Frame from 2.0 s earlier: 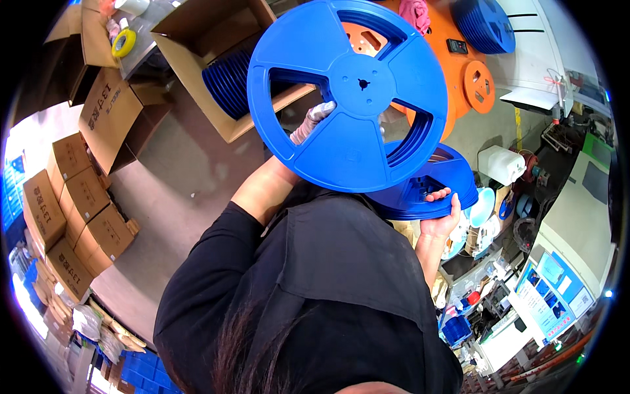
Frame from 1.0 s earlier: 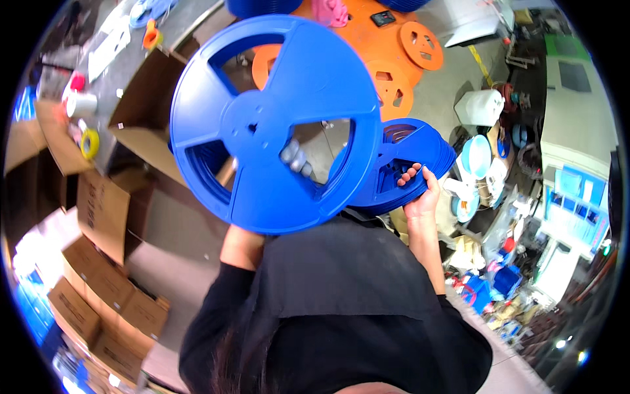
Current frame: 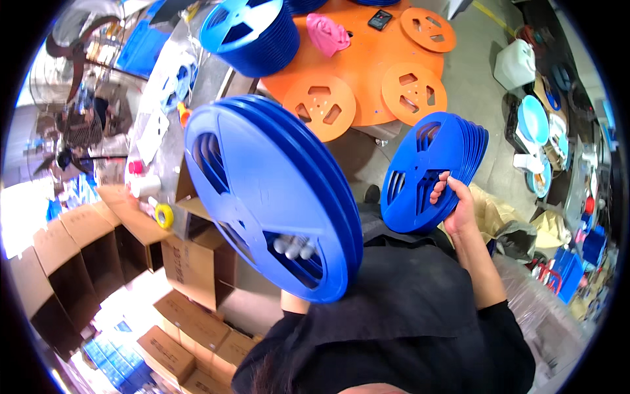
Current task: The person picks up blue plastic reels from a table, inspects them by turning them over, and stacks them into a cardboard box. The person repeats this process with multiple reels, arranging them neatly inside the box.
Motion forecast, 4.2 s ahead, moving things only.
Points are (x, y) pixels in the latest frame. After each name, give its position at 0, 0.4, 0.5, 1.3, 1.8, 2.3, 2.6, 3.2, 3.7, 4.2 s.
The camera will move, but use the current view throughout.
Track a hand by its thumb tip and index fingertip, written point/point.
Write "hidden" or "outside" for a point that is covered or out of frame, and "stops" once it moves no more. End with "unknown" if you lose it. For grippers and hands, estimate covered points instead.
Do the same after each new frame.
small stack of blue plastic reels: (271, 197) (251, 212) (247, 202) (253, 153) (240, 138) stops
stack of blue plastic reels: (430, 172) (408, 155) (394, 152) (357, 154) (344, 140) (363, 113) (369, 108) (377, 116) (400, 128) (403, 130)
small stack of blue plastic reels: hidden hidden hidden hidden hidden hidden hidden hidden (261, 128) (245, 112)
left hand: (268, 229)/(291, 213) (251, 211)/(259, 202) (250, 200)/(251, 193) (253, 147)/(258, 144) (280, 198)/(293, 203) (268, 181)/(273, 176) (265, 169)/(265, 159) (348, 138)/(328, 112) (262, 148)/(290, 124) (227, 124)/(269, 97)
right hand: (452, 177)/(443, 175) (424, 174)/(419, 170) (411, 176)/(407, 171) (378, 162)/(381, 164) (388, 125)/(380, 135) (484, 122)/(458, 134) (492, 120)/(465, 129) (487, 123)/(451, 130) (421, 110)/(413, 110) (465, 108)/(436, 111)

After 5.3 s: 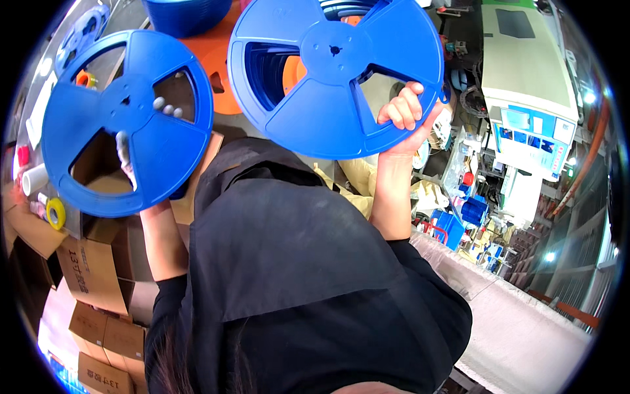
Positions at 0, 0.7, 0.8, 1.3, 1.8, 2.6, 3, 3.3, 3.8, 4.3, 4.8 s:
stack of blue plastic reels: (336, 57) (307, 58) (319, 68) (354, 121) (366, 91) (352, 63) (349, 55) (337, 44) (300, 39) (348, 79) (339, 117)
small stack of blue plastic reels: (127, 120) (224, 83) (208, 90) (207, 86) (201, 86) (126, 128) (129, 125) (134, 113) (250, 61) (205, 91) (186, 92)
left hand: (117, 135)/(158, 99) (263, 100)/(264, 81) (236, 104)/(248, 79) (185, 105)/(239, 74) (173, 104)/(222, 70) (109, 156)/(148, 104) (110, 150)/(150, 95) (146, 118)/(164, 91) (266, 99)/(267, 74) (202, 117)/(236, 84) (180, 107)/(218, 82)
right hand: (447, 107)/(422, 90) (308, 100)/(297, 89) (333, 95)/(323, 89) (394, 113)/(381, 118) (433, 124)/(410, 110) (436, 113)/(428, 100) (439, 107)/(427, 91) (443, 101)/(414, 77) (318, 122)/(293, 89) (380, 98)/(355, 86) (383, 106)/(363, 100)

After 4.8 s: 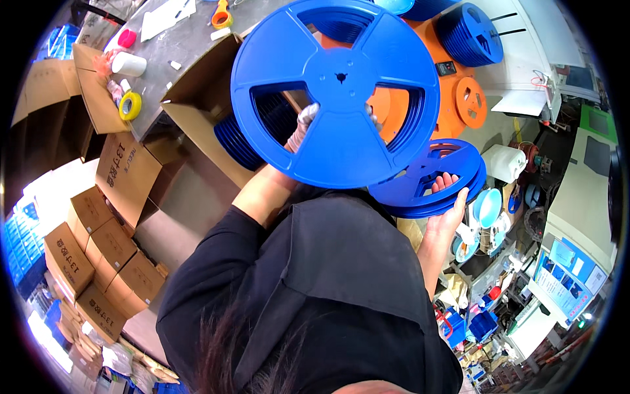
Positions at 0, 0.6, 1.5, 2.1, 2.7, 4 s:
stack of blue plastic reels: (430, 179) (422, 162) (413, 160) (408, 149) (410, 144) (400, 168)
small stack of blue plastic reels: (337, 89) (330, 99) (325, 97) (318, 109) (329, 119) (256, 88)
left hand: (326, 96)/(365, 97) (296, 90)/(333, 86) (268, 93)/(312, 79) (266, 104)/(307, 92) (279, 114)/(317, 104) (240, 142)/(248, 149)
right hand: (469, 189)/(455, 175) (456, 172)/(440, 163) (450, 154)/(435, 153) (444, 141)/(429, 142) (444, 138)/(429, 140) (452, 184)/(434, 179)

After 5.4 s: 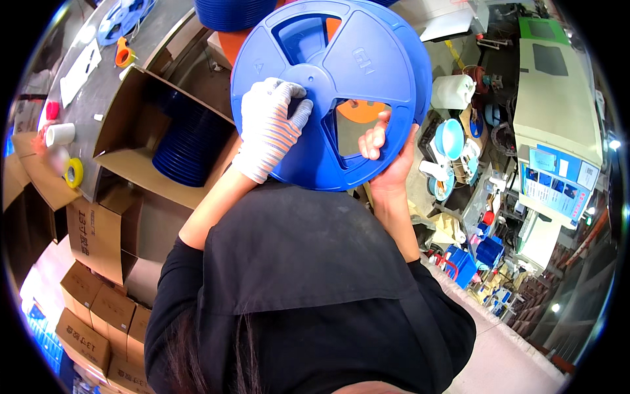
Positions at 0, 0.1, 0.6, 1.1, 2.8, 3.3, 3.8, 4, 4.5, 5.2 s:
stack of blue plastic reels: (330, 94) (333, 95) (346, 106) (356, 85) (368, 78) (333, 59) (238, 77) (233, 81) (224, 86) (165, 141)
left hand: (306, 103)/(302, 95) (306, 104)/(302, 97) (276, 126)/(269, 130) (270, 88)/(271, 69) (126, 133)/(160, 85) (145, 113)/(178, 84) (251, 90)/(269, 64) (217, 107)/(265, 83) (204, 111)/(249, 83) (168, 148)/(193, 127)
right hand: (422, 125)/(383, 114) (423, 131)/(383, 118) (436, 150)/(408, 131) (453, 130)/(425, 104) (445, 136)/(427, 130) (418, 100)/(405, 92) (245, 94)/(234, 69) (295, 208)/(269, 147) (545, 249)/(552, 249) (317, 126)/(317, 107)

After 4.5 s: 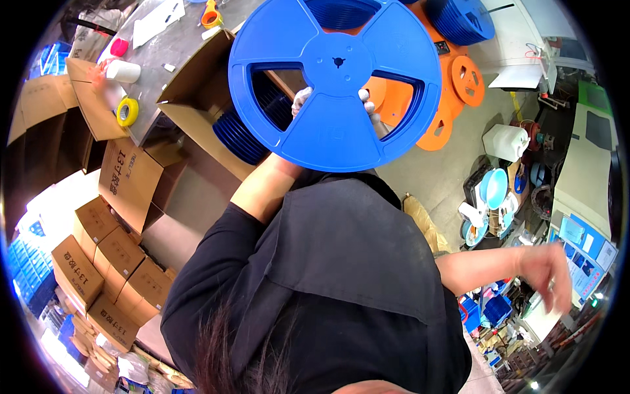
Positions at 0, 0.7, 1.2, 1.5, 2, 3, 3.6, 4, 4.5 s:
stack of blue plastic reels: (336, 75) (250, 108) (225, 100) (229, 95) (243, 78) stops
thick stack of blue plastic reels: hidden hidden outside outside outside outside (366, 2) (368, 27) (384, 58)
left hand: (310, 90)/(358, 80) (249, 114)/(278, 104) (230, 100)/(233, 97) (227, 93)/(233, 92) (255, 165)/(261, 165) (257, 112)/(255, 108) outside (306, 73)/outside (245, 53)/(254, 41)
right hand: (559, 304)/(565, 302) (394, 140)/(399, 123) (373, 176)/(376, 165) (371, 176)/(374, 165) (353, 105)/(352, 89) (330, 25)/(331, 19) (335, 47)/(337, 35) (376, 29)/(368, 28) (479, 108)/(457, 98)

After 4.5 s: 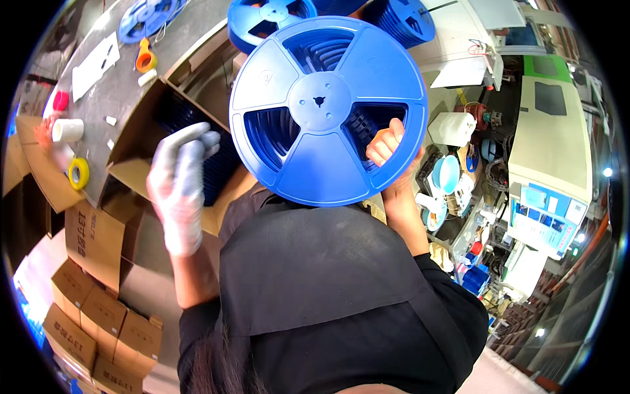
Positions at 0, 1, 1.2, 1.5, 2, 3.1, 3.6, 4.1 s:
thick stack of blue plastic reels: (327, 108) (351, 127) (349, 128) (358, 131) (360, 122) (354, 134) (354, 138) (372, 121)
blue plastic reel: hidden hidden hidden hidden hidden (229, 106) (228, 99) (161, 141)
left hand: (190, 152)/(196, 132) (334, 128)/(330, 126) (311, 122)/(310, 120) (282, 125)/(270, 130) (318, 128)/(305, 108) (211, 130)/(261, 102) (208, 116)/(260, 92) (146, 179)/(174, 133)
right hand: (426, 147)/(404, 140) (434, 182)/(413, 172) (434, 186)/(413, 175) (438, 189)/(416, 175) (429, 156)/(410, 147) (412, 152)/(397, 138) (417, 159)/(402, 146) (451, 187)/(439, 174)

